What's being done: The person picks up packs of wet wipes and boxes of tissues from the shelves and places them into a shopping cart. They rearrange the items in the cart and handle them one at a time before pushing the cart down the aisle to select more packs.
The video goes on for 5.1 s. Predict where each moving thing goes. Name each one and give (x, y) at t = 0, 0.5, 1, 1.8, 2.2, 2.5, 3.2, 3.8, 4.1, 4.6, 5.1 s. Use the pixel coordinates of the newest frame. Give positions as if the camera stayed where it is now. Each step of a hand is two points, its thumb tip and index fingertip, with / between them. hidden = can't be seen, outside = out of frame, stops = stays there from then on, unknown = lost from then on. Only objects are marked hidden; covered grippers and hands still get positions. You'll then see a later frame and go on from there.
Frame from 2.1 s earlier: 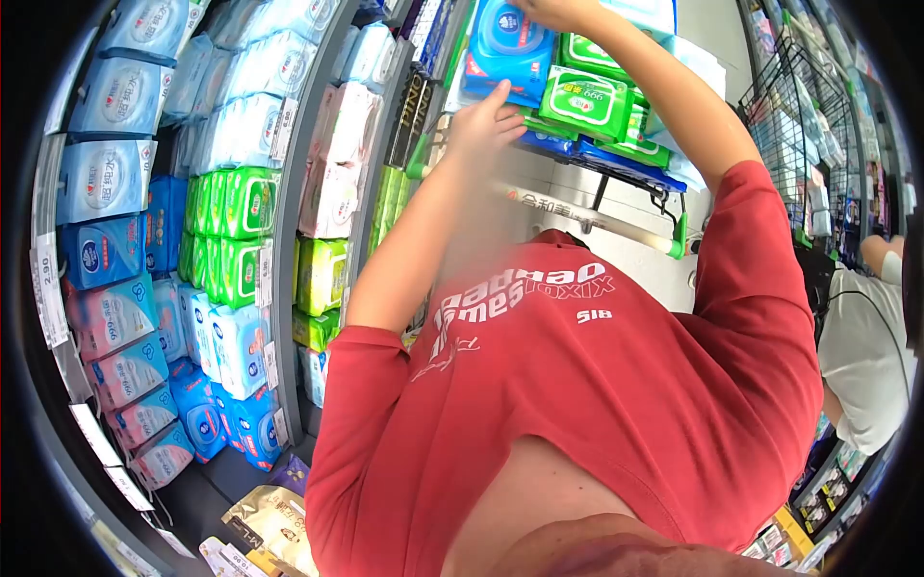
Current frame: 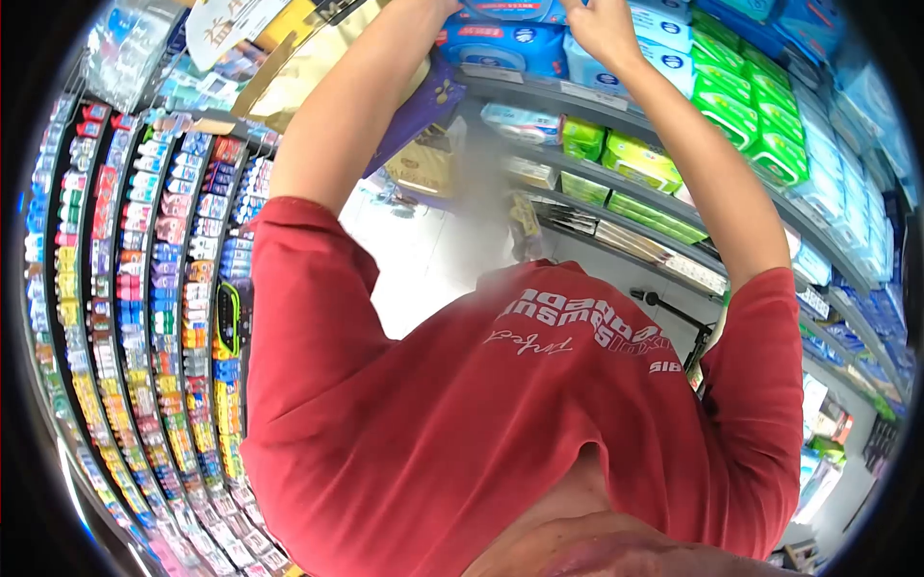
dark blue wet wipes pack: (508, 9) outside outside stops
light blue baby wipes pack: (748, 542) (748, 542) (748, 542) (748, 542) (719, 535) (718, 534) (732, 559) (815, 174) (702, 26) outside outside

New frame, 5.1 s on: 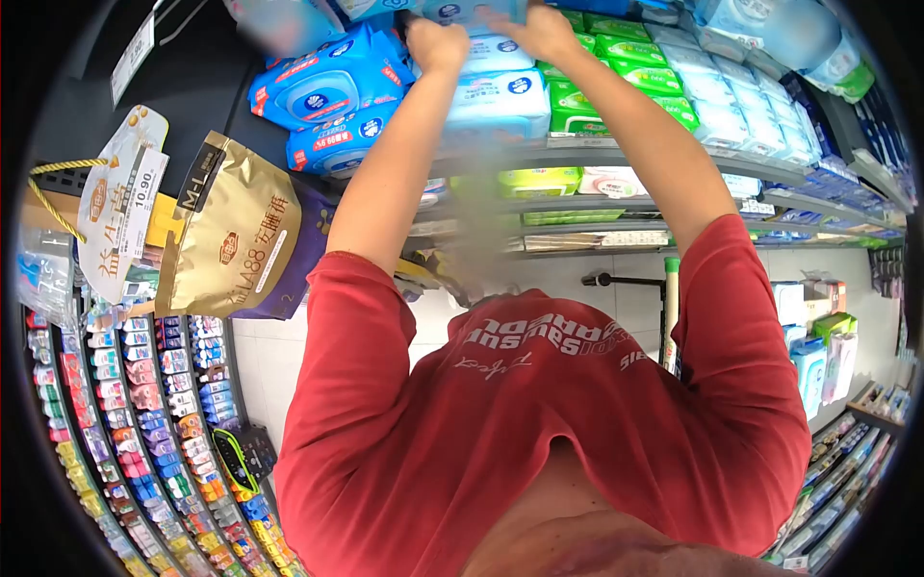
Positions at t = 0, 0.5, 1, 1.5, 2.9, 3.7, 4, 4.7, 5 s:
light blue baby wipes pack: (471, 12) (497, 16) (497, 16) (497, 16) hidden hidden hidden hidden hidden
light blue baby wipes pack: (808, 372) (808, 372) (808, 381) (804, 378) (477, 34) (458, 35) stops
shopping cart with green-tipped handle: (780, 346) (780, 346) (780, 346) (780, 346) (780, 346) (780, 346) (758, 379) (737, 369) (736, 368)
left hand: (445, 26)/(415, 16) (676, 184)/(694, 160) (793, 355)/(804, 340) (814, 364)/(808, 355) (454, 60)/(404, 27) (589, 177)/(597, 162) (682, 274)/(700, 261) (654, 318)/(687, 311) (656, 311)/(689, 310)
right hand: (504, 40)/(521, 25) (677, 186)/(680, 165) (821, 402)/(825, 413) (808, 409)/(797, 414) (507, 54)/(547, 18) (578, 108)/(611, 85) (678, 306)/(687, 300) (680, 417)/(668, 424) (675, 418)/(669, 423)

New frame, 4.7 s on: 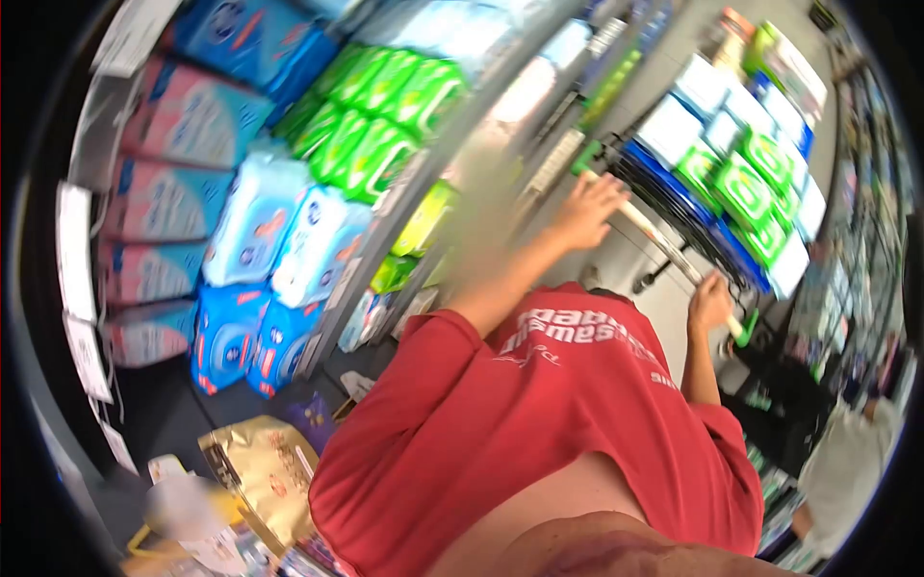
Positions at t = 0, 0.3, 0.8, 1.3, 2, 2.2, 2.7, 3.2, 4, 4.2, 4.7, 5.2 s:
green wet wipes pack: (742, 189) (742, 189) (742, 189) (744, 195) (587, 101) (490, 95) (337, 89) (337, 78) (292, 124) stops
green wet wipes pack: (767, 159) (767, 159) (767, 159) (767, 159) (767, 159) (767, 159) (767, 159) (767, 159) (767, 159) (767, 163) (763, 156) (686, 58)
left hand: (608, 227)/(626, 193) (603, 221)/(627, 192) (710, 189)/(713, 151) (731, 191)/(749, 154) (614, 127)/(573, 87) (500, 142)/(443, 79) (306, 118)/(295, 103) (323, 122)/(311, 109) (698, 145)/(709, 123) (744, 163)/(755, 125) (754, 168)/(762, 119) (706, 88)/(682, 62)
right hand: (714, 270)/(711, 284) (712, 274)/(712, 280) (767, 227)/(777, 227) (747, 223)/(771, 182) (620, 151)/(644, 81) (510, 120)/(489, 24) (336, 105)/(324, 67) (335, 100)/(339, 69) (761, 106)/(761, 94) (777, 148)/(785, 126) (774, 180)/(786, 144) (701, 112)/(720, 66)

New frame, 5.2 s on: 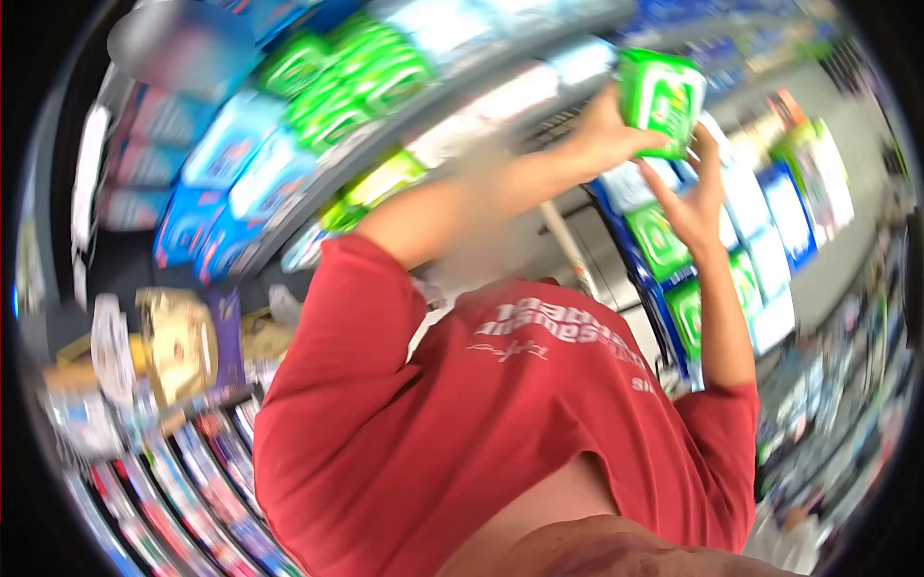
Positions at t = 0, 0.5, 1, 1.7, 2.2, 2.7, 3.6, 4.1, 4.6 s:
green wet wipes pack: (660, 101) (408, 14) (362, 25) (351, 24) (351, 24) (351, 24) (351, 24) hidden hidden
green wet wipes pack: (660, 239) (660, 239) (660, 239) (660, 239) (660, 239) (663, 242) (638, 133) (427, 59) (307, 86)
left hand: (665, 138)/(653, 104) (384, 38)/(368, 0) (339, 40)/(324, 33) (416, 58)/(410, 27) (652, 232)/(684, 213) (645, 224)/(681, 217) (643, 163)/(633, 128) (392, 81)/(384, 42) (286, 97)/(270, 81)
right hand: (647, 161)/(696, 119) (418, 22)/outside (368, 26)/(377, 12) (568, 106)/(575, 89) (747, 268)/(757, 262) (654, 267)/(689, 238) (618, 182)/(678, 156) (445, 74)/(462, 29) (317, 80)/(322, 42)

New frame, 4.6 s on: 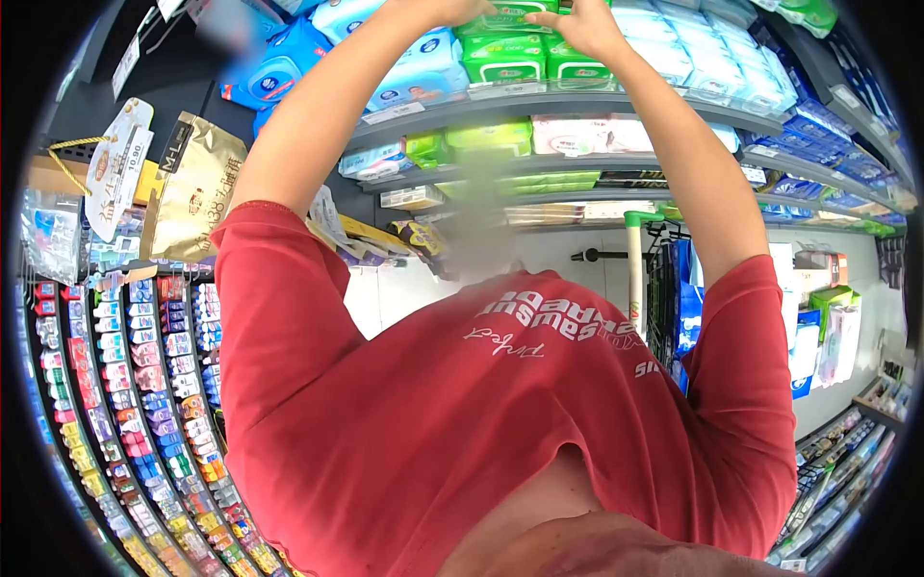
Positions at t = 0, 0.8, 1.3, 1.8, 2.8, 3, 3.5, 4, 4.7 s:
green wet wipes pack: (513, 13) (504, 17) (478, 2) stops
green wet wipes pack: (702, 399) (702, 399) (702, 399) (702, 399) (715, 362) (742, 295) (629, 83) (602, 19) (589, 11)
left hand: (490, 7)/outside (471, 5)/outside (622, 122)/(628, 112) (703, 364)/(721, 352) (700, 361)/(729, 337) (728, 307)/(742, 272) (631, 90)/(625, 85) (572, 21)/outside (570, 14)/outside
right hand: (532, 15)/outside (518, 13)/(539, 5) (629, 149)/(633, 136) (741, 387)/(750, 388) (728, 388)/(759, 373) (755, 309)/(789, 307) (605, 131)/(663, 67) (619, 35)/outside (611, 25)/outside

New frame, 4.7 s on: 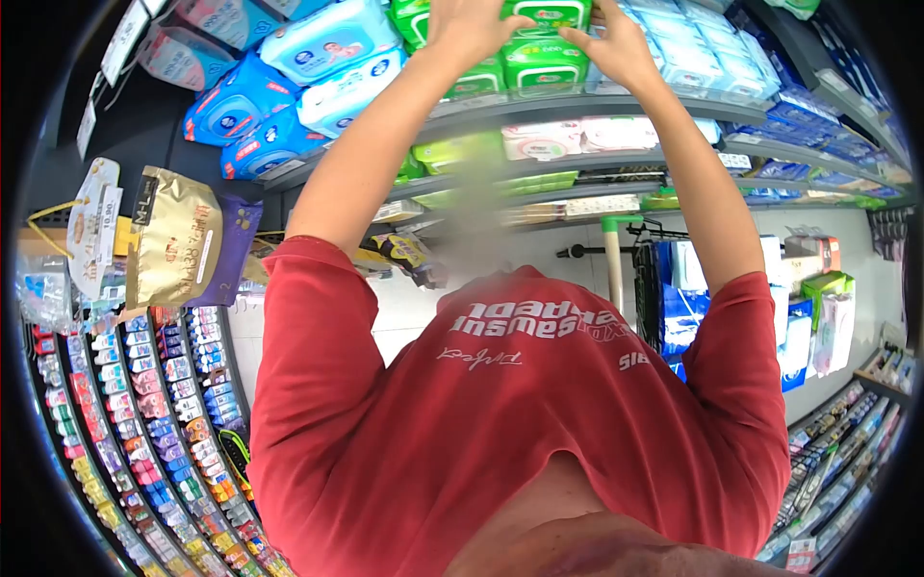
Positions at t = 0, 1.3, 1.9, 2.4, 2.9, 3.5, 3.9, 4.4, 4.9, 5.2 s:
pale blue-white wet wipes pack: (687, 265) (687, 265) (687, 265) (687, 265) (687, 265) (687, 265) (687, 265) (687, 265) (766, 268) (782, 259)
shopping cart with green-tipped handle: (715, 310) (715, 310) (715, 310) (715, 310) (707, 343) (703, 344) (732, 340) (789, 315) stops
left hand: (525, 18)/outside (526, 24)/outside (522, 22)/outside (520, 25)/outside (630, 217)/(641, 204) (644, 261)/(638, 258) (674, 261)/(669, 260) (716, 267)/(710, 265) (778, 263)/(775, 245) (785, 255)/(781, 224)

